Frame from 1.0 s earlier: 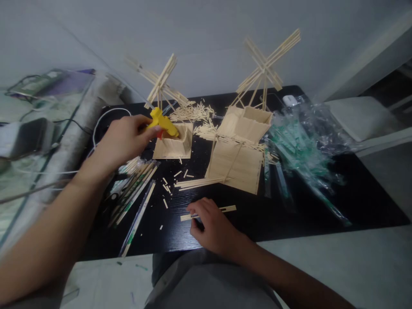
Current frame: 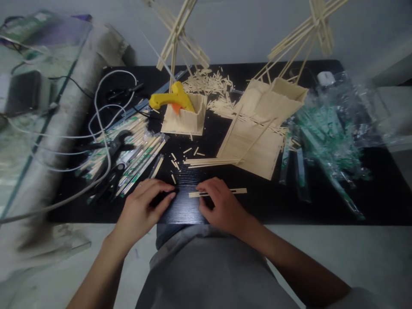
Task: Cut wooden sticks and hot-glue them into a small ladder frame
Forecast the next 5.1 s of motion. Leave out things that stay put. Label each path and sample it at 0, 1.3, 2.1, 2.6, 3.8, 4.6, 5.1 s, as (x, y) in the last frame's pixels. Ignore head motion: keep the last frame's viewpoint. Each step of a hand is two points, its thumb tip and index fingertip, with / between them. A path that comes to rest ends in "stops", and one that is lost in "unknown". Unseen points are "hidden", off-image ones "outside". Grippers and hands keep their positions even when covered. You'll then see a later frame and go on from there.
short wooden stick piece: (173, 179) (176, 183) (178, 185) (188, 194) stops
left hand: (172, 196)/(174, 192) (179, 186)/(173, 182) (179, 194)/(177, 183) (186, 201)/(187, 192) (189, 198)/(187, 195) (190, 199)/(186, 197) (190, 199)/(184, 199)

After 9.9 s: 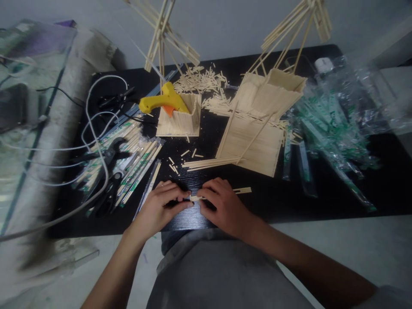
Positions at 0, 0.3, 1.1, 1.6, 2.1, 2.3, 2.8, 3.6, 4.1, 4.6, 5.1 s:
short wooden stick piece: (191, 198) (190, 198) (190, 198) (191, 198) (191, 197) (185, 192) (174, 181) (172, 178) stops
left hand: (192, 204)/(187, 201) (191, 204)/(185, 202) (191, 204)/(184, 203) (191, 204)/(185, 202) (191, 202)/(184, 202) (184, 197)/(184, 193) (178, 191)/(179, 182) (193, 200)/(193, 201) stops

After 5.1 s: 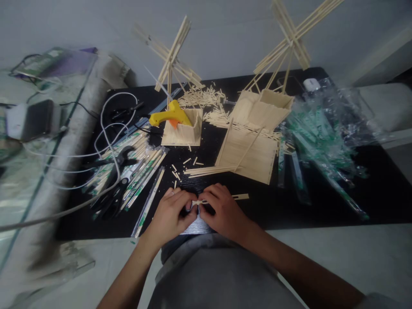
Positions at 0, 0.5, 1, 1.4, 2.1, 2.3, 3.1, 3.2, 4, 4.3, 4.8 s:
left hand: (195, 205)/(194, 207) (195, 204)/(196, 204) (195, 204)/(195, 204) (195, 205)/(196, 205) (195, 204)/(196, 203) (195, 204)/(196, 204) (194, 205)/(195, 204) (194, 204)/(195, 204) (193, 204)/(194, 205) (185, 192)/(188, 189) (169, 110)/(158, 114)
right hand: (203, 204)/(199, 205) (203, 203)/(199, 204) (203, 203)/(199, 205) (203, 203)/(199, 205) (203, 203)/(199, 205) (203, 203)/(199, 205) (203, 203)/(199, 205) (203, 203)/(199, 205) (203, 203)/(199, 205) (203, 204)/(198, 200) (217, 204)/(213, 200)

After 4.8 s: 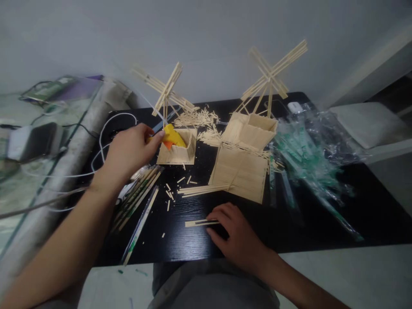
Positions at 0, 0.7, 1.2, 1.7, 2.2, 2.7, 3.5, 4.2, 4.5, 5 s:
yellow hot glue gun: (169, 135) (131, 127) (158, 163) (164, 167) (159, 168) (156, 167) (164, 177) (171, 182) (167, 180) (159, 171)
small wooden ladder frame: (211, 222) (211, 222) (211, 222) (211, 225) (191, 221) (204, 201) (206, 195) (206, 191) (206, 191) (201, 199)
left hand: (164, 134)/(154, 137) (140, 157)/(136, 144) (169, 167)/(173, 174) (169, 173)/(177, 178) (163, 173)/(173, 176) (159, 172)/(169, 175) (168, 182)/(171, 185) (175, 185)/(173, 192) (172, 183)/(172, 187) (163, 177)/(169, 178)
right hand: (210, 226)/(206, 222) (207, 227)/(207, 224) (208, 228)/(207, 225) (211, 226)/(210, 227) (185, 208)/(186, 208) (198, 188)/(195, 195) (201, 179)/(203, 189) (202, 175)/(205, 188) (202, 175)/(202, 188) (196, 188)/(197, 195)

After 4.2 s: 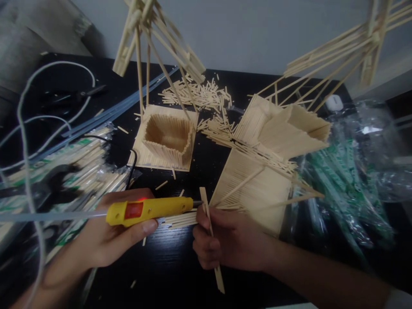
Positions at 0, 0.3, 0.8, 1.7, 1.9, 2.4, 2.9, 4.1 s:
yellow hot glue gun: (149, 209) (142, 206) (126, 192) (139, 201) (136, 203) (148, 210) (151, 213) (142, 207)
small wooden ladder frame: (212, 240) (212, 240) (201, 250) (207, 243) (215, 248) (215, 241) stops
left hand: (156, 219)/(152, 228) (151, 212)/(152, 216) (134, 205)/(147, 200) (145, 213)/(153, 202) (142, 212)/(150, 208) (156, 218)/(150, 223) (157, 221)/(151, 227) (149, 212)/(140, 224)
right hand: (207, 208)/(209, 228) (206, 209)/(204, 226) (196, 233)/(193, 234) (202, 219)/(195, 237) (201, 228)/(198, 238) (197, 223)/(188, 234) (200, 220)/(189, 233) (201, 219)/(189, 234)

